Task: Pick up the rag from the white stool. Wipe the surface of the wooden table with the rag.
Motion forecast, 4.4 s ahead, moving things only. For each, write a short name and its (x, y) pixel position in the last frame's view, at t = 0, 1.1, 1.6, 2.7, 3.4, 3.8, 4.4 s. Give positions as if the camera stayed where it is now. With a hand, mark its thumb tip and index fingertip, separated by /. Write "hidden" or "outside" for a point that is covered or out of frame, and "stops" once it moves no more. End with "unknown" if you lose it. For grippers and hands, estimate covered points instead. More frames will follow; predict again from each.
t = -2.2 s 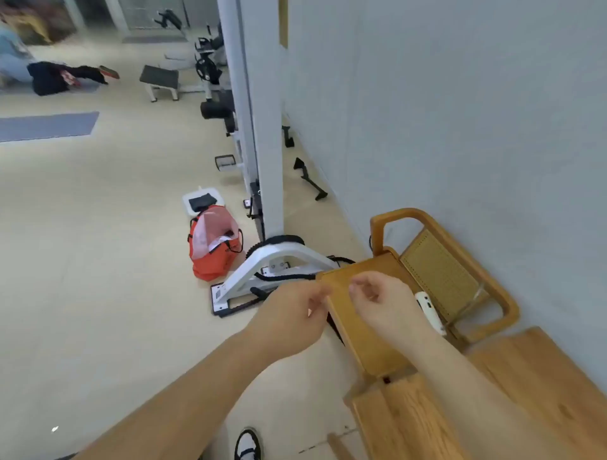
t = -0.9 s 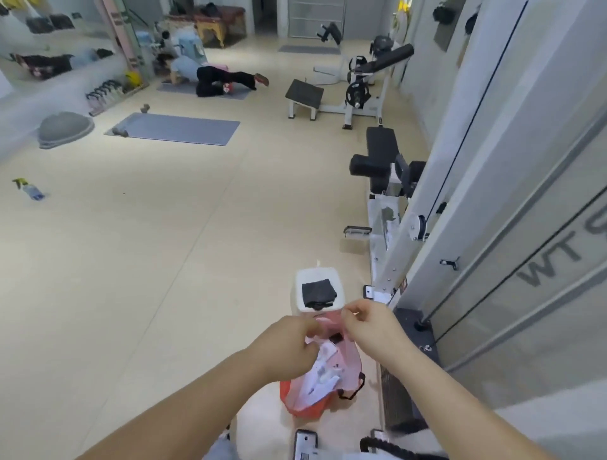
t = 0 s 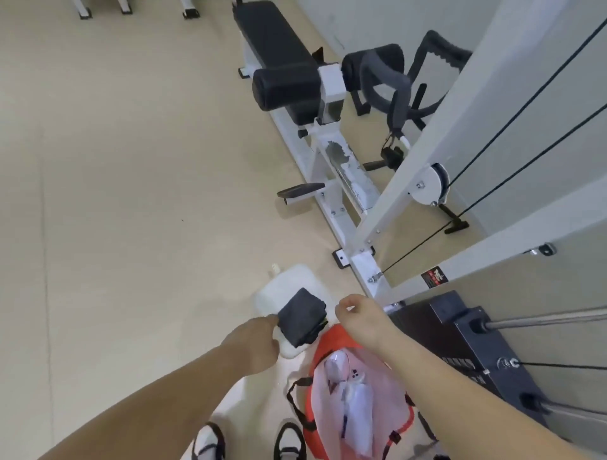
dark gray and green rag: (302, 317) (326, 291) outside hidden hidden hidden hidden
left hand: (271, 341)/(277, 319) (329, 312)/(333, 304) outside unknown
right hand: (336, 306)/(334, 309) (322, 277)/(323, 298) outside unknown

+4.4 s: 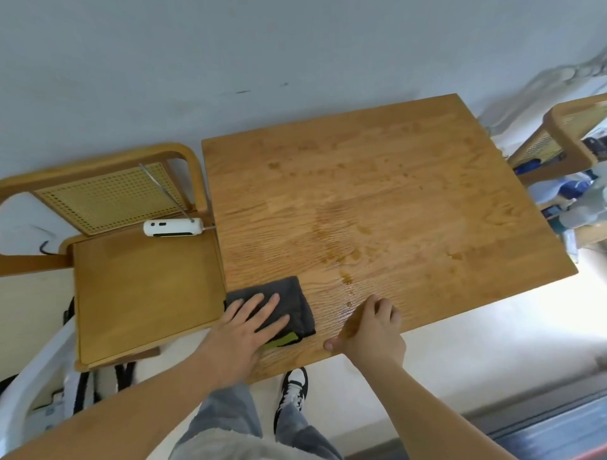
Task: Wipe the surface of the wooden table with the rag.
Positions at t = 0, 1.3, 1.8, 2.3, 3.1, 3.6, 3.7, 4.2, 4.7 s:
dark gray and green rag: (272, 311) (313, 294) (326, 261) (331, 286) (266, 285) (265, 287) (274, 299) (244, 240) (239, 198)
left hand: (259, 351)/(282, 316) (299, 318)/(326, 293) (325, 284)/(344, 251) (326, 318)/(349, 282) (253, 317)/(278, 278) (254, 314)/(279, 276) (264, 325)/(289, 288) (243, 263)/(260, 228) (229, 216)/(251, 191)
right hand: (323, 341)/(376, 295) (359, 337)/(373, 288) (359, 340)/(374, 291) (359, 340)/(379, 293) (358, 339)/(377, 297) (353, 335)/(371, 294) (343, 316)/(361, 272) (284, 251)/(286, 225) (270, 224)/(285, 187)

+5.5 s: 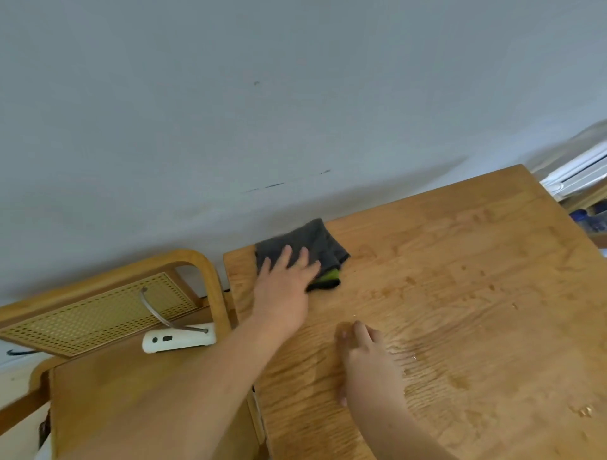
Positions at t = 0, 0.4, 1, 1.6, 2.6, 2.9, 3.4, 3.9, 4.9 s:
dark gray and green rag: (301, 256) (266, 257) (304, 322) (303, 300) (441, 425) (444, 411) (467, 439) outside outside
left hand: (297, 285)/(323, 253) (257, 286)/(283, 250) (275, 342)/(317, 318) (283, 324)/(315, 293) outside/(459, 418) (454, 448)/(453, 402) outside/(483, 428) outside outside
right hand: (346, 379)/(342, 325) (347, 376)/(341, 318) (340, 390)/(340, 343) (355, 389)/(350, 344) outside outside outside outside outside

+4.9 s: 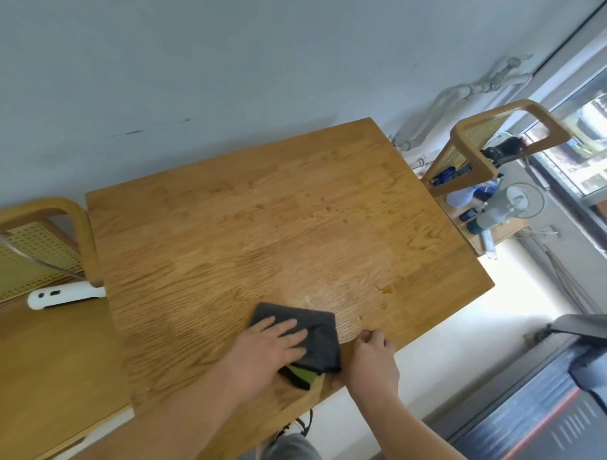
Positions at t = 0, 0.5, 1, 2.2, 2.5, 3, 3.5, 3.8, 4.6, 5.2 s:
dark gray and green rag: (297, 341) (332, 318) (361, 285) (356, 288) (364, 315) (394, 314) (425, 271) (449, 275) (427, 225) (463, 275)
left hand: (273, 351)/(310, 334) (318, 345)/(346, 318) (366, 304)/(377, 271) (347, 308)/(366, 279) (358, 332)/(375, 301) (384, 322)/(407, 306) (420, 283)/(436, 263) (451, 289)/(464, 270) (433, 241)/(439, 218) (468, 288)/(477, 268)
right hand: (335, 373)/(364, 333) (399, 346)/(390, 324) (408, 329)/(421, 293) (408, 328)/(420, 298) (407, 329)/(419, 300) (446, 299)/(451, 274) (476, 282)/(471, 265) (472, 276)/(470, 268) (474, 278)/(471, 265) (495, 273)/(477, 258)

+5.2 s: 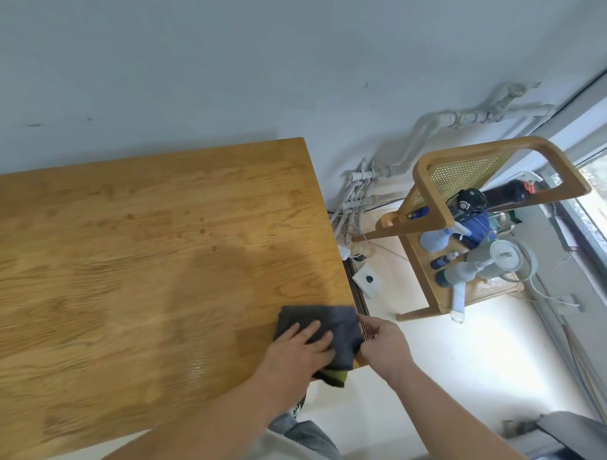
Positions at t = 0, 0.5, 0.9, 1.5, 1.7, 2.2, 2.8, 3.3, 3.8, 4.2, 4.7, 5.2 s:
dark gray and green rag: (319, 340) (304, 334) (288, 255) (275, 239) (245, 219) (241, 261) (200, 254) (187, 227) (142, 208) (111, 202) (100, 182) (90, 194)
left hand: (316, 359)/(340, 336) (286, 350)/(316, 336) (287, 277)/(307, 251) (256, 252)/(284, 238) (246, 243)/(259, 214) (240, 285)/(257, 252) (177, 271)/(209, 249) (174, 246)/(193, 220) (135, 227)/(153, 201) (103, 221)/(119, 195) (108, 202)/(112, 178) (102, 214)/(107, 188)
right hand: (363, 348)/(356, 323) (335, 303)/(333, 278) (333, 267)/(332, 262) (312, 254)/(323, 231) (315, 253)/(335, 221) (289, 261)/(295, 241) (226, 273)/(238, 224) (230, 275)/(243, 223) (194, 241)/(214, 214) (155, 246)/(171, 189) (164, 248)/(179, 192) (128, 217)/(145, 178)

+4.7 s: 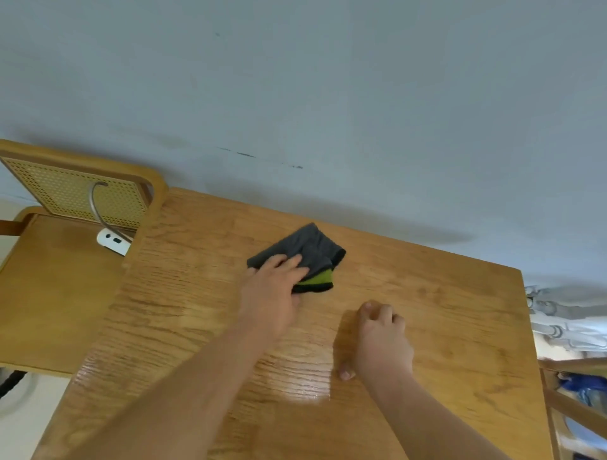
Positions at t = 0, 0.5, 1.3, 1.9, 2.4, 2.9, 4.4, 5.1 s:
dark gray and green rag: (298, 260) (280, 266) (266, 225) (332, 265) (368, 255) (383, 265) (464, 310) (521, 373)
left hand: (300, 288)/(312, 259) (285, 298)/(300, 266) (282, 253)/(287, 223) (329, 293)/(344, 273) (369, 284)/(374, 258) (400, 294)/(401, 272) (465, 338)/(472, 313) (499, 382)/(543, 384)
right hand: (341, 374)/(371, 300) (321, 326)/(344, 271) (317, 321)/(330, 261) (355, 323)/(361, 288) (420, 347)/(450, 288) (419, 346)/(450, 287) (518, 433)/(541, 374) (517, 432)/(526, 384)

